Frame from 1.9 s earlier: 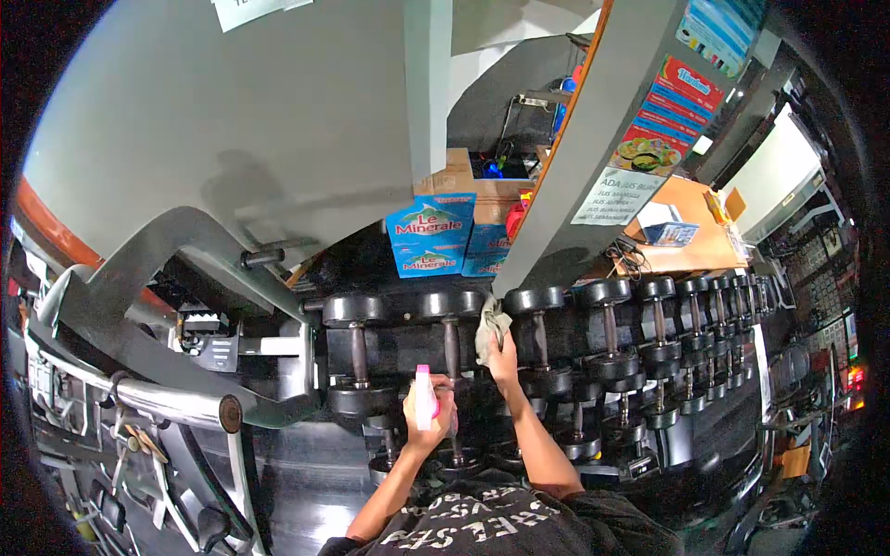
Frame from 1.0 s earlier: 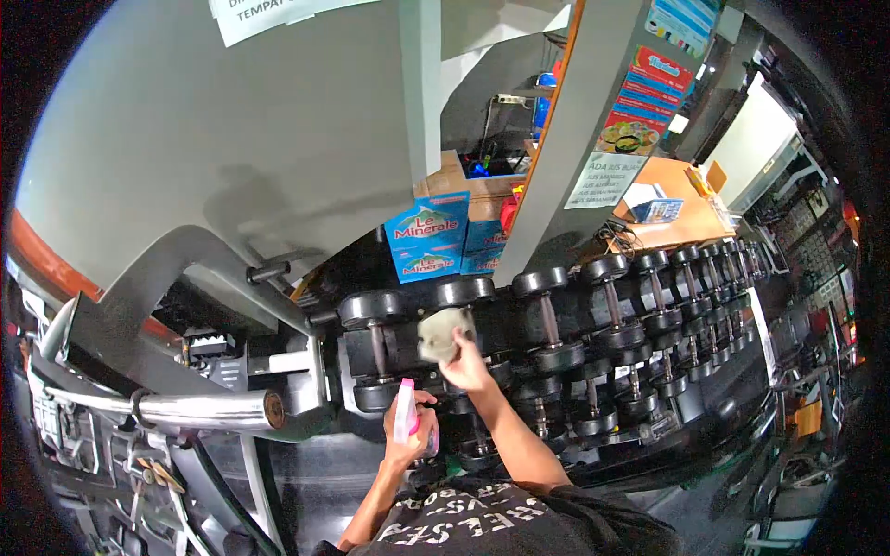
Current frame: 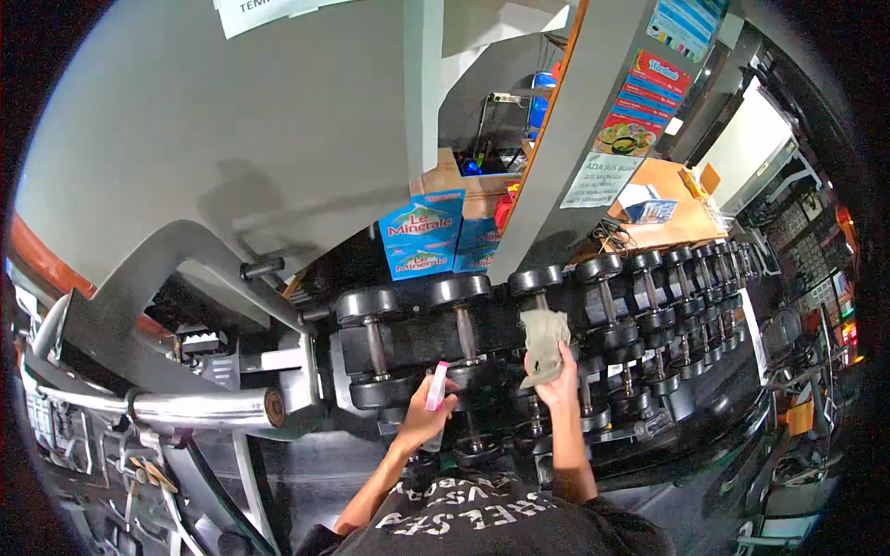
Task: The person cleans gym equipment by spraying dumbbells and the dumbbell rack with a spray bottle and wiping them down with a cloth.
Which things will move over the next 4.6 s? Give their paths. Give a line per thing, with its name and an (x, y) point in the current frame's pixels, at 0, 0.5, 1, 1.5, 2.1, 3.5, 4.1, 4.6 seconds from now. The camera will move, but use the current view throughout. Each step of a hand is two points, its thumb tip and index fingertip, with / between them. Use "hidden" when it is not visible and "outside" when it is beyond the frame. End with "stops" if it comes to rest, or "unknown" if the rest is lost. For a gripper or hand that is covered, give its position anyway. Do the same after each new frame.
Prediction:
spray bottle with pink nozzle: (435, 398) (450, 398) (452, 411) (417, 423) (418, 426) (415, 423) stops
grey-green cloth: (542, 345) (540, 368) (451, 326) (496, 338) (495, 341) (455, 349) (478, 348) (427, 363)
left hand: (454, 393)/(451, 384) (472, 379)/(461, 381) (473, 397)/(462, 398) (440, 412)/(431, 410) (439, 421)/(431, 414) stops
right hand: (563, 338)/(549, 330) (559, 359)/(546, 350) (461, 335)/(450, 319) (484, 324)/(484, 316) (488, 327)/(491, 321) (461, 350)/(461, 338) (476, 348)/(485, 343) (432, 366)/(436, 355)

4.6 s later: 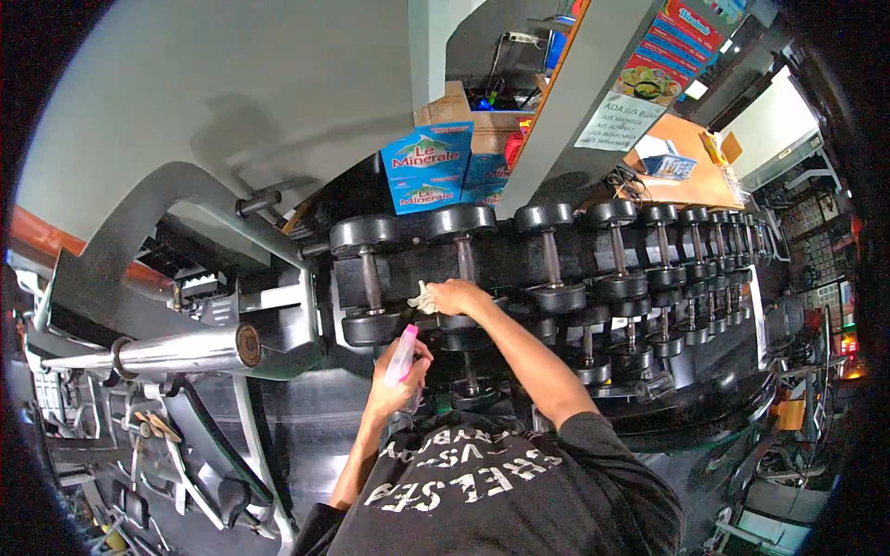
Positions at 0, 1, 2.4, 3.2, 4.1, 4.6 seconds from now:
spray bottle with pink nozzle: (402, 361) (391, 367) (442, 366) (404, 378) (438, 382) (415, 365)
grey-green cloth: (424, 299) (463, 287) (538, 302) (430, 313) (511, 307) (513, 298)
left hand: (429, 359)/(424, 352) (417, 363)/(413, 358) (463, 364)/(458, 357) (426, 373)/(420, 366) (458, 391)/(458, 382) (437, 371)/(437, 363)
right hand: (429, 301)/(434, 291) (462, 289)/(466, 278) (524, 317)/(531, 303) (434, 334)/(430, 330) (512, 316)/(515, 307) (513, 305)/(518, 298)

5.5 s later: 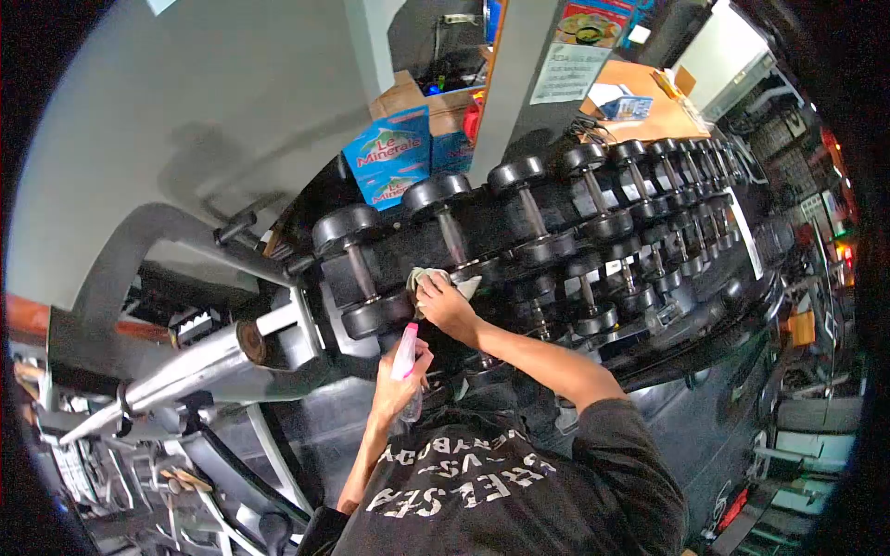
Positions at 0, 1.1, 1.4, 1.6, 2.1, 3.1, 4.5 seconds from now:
spray bottle with pink nozzle: (406, 361) (416, 375) (414, 377) (409, 377) (411, 376) (402, 390) (404, 402)
grey-green cloth: (431, 284) (500, 308) (470, 304) (489, 299) (477, 309) (446, 313) (542, 277)
left hand: (430, 352)/(425, 345) (439, 368)/(435, 358) (439, 370)/(433, 361) (433, 370)/(428, 360) (436, 369)/(431, 359) (425, 380)/(419, 372) (425, 397)/(420, 389)
right hand: (429, 305)/(427, 294) (500, 293)/(498, 291) (488, 283)/(478, 280) (509, 286)/(500, 280) (491, 296)/(483, 292) (468, 297)/(459, 290) (556, 275)/(541, 263)

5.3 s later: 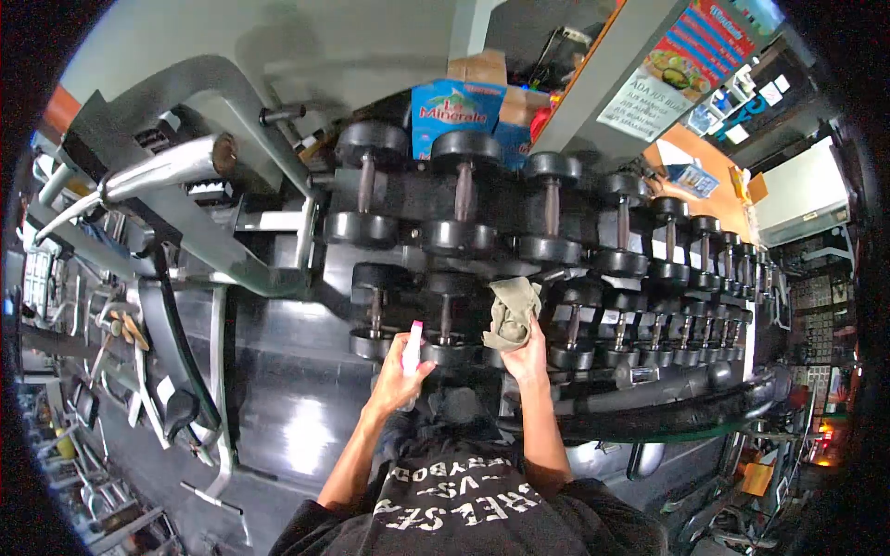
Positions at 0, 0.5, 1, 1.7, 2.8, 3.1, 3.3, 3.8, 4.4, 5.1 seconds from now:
spray bottle with pink nozzle: (412, 356) (431, 333) (442, 326) (441, 343) (442, 345) (443, 347) (445, 345) stops
grey-green cloth: (512, 313) (503, 341) (493, 317) (435, 295) (472, 309) (469, 284) (428, 285) (412, 291) (481, 293) hidden
left hand: (433, 362)/(418, 338) (447, 324)/(438, 323) (454, 319)/(451, 319) (450, 329)/(445, 325) (452, 330)/(450, 330) (452, 333)/(449, 331) stops
right hand: (533, 308)/(516, 298) (517, 335)/(504, 330) (502, 312)/(497, 304) (415, 293)/(410, 284) (478, 295)/(481, 293) (466, 294)/(468, 289) (436, 296)/(429, 285) (422, 297)/(414, 288) (480, 284)/(487, 278) unknown

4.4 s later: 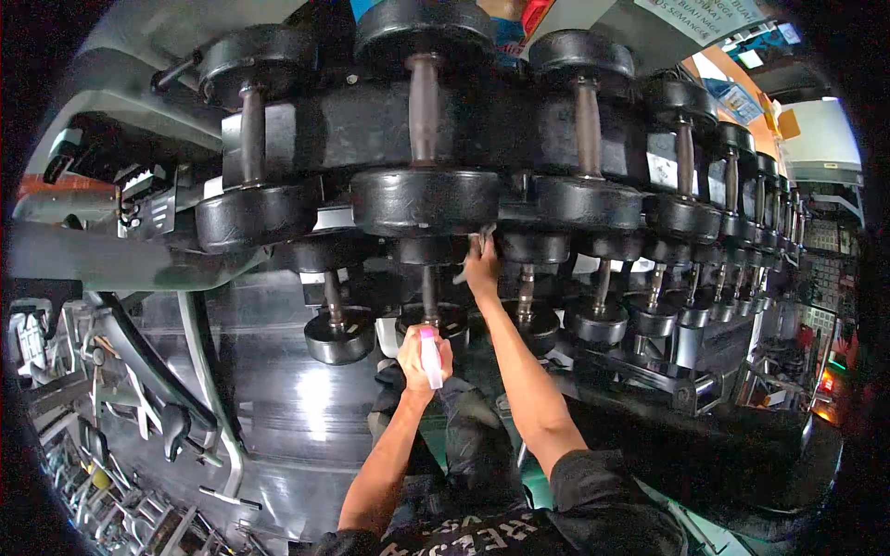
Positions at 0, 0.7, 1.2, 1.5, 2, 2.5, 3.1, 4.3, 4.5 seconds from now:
spray bottle with pink nozzle: (431, 357) (436, 355) (438, 357) (439, 358) (432, 353) (433, 355) (430, 356) (418, 356) (412, 359)
grey-green cloth: (474, 253) hidden hidden hidden hidden hidden hidden (457, 237) (468, 235)

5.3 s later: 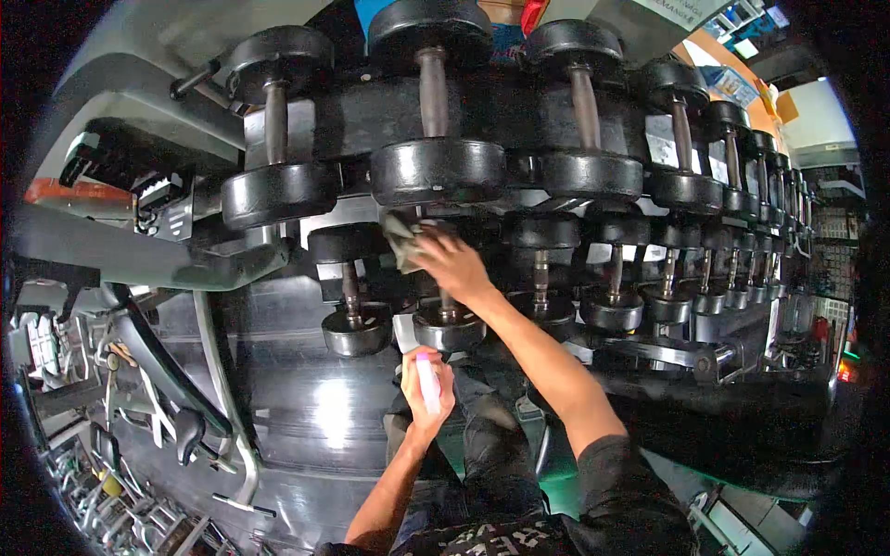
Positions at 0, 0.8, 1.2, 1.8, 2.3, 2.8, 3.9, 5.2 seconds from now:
spray bottle with pink nozzle: (428, 384) (420, 390) (402, 394) (410, 382) (437, 359) (443, 359) (410, 376) (415, 379)
grey-green cloth: (402, 240) (464, 265) (405, 284) (476, 270) (524, 302) (469, 265) (435, 305) (408, 315)
left hand: (443, 361)/(439, 360) (437, 373)/(435, 375) (421, 375)/(416, 360) (428, 375)/(425, 367) (454, 347)/(447, 352) (459, 346)/(450, 351) (426, 362)/(422, 365) (433, 365)/(428, 367)
right hand: (434, 264)/(417, 250) (479, 249)/(471, 241) (417, 269)/(404, 273) (496, 257)/(484, 249) (547, 294)/(531, 286) (467, 287)/(469, 265) (450, 307)/(445, 298) (431, 319)/(416, 307)

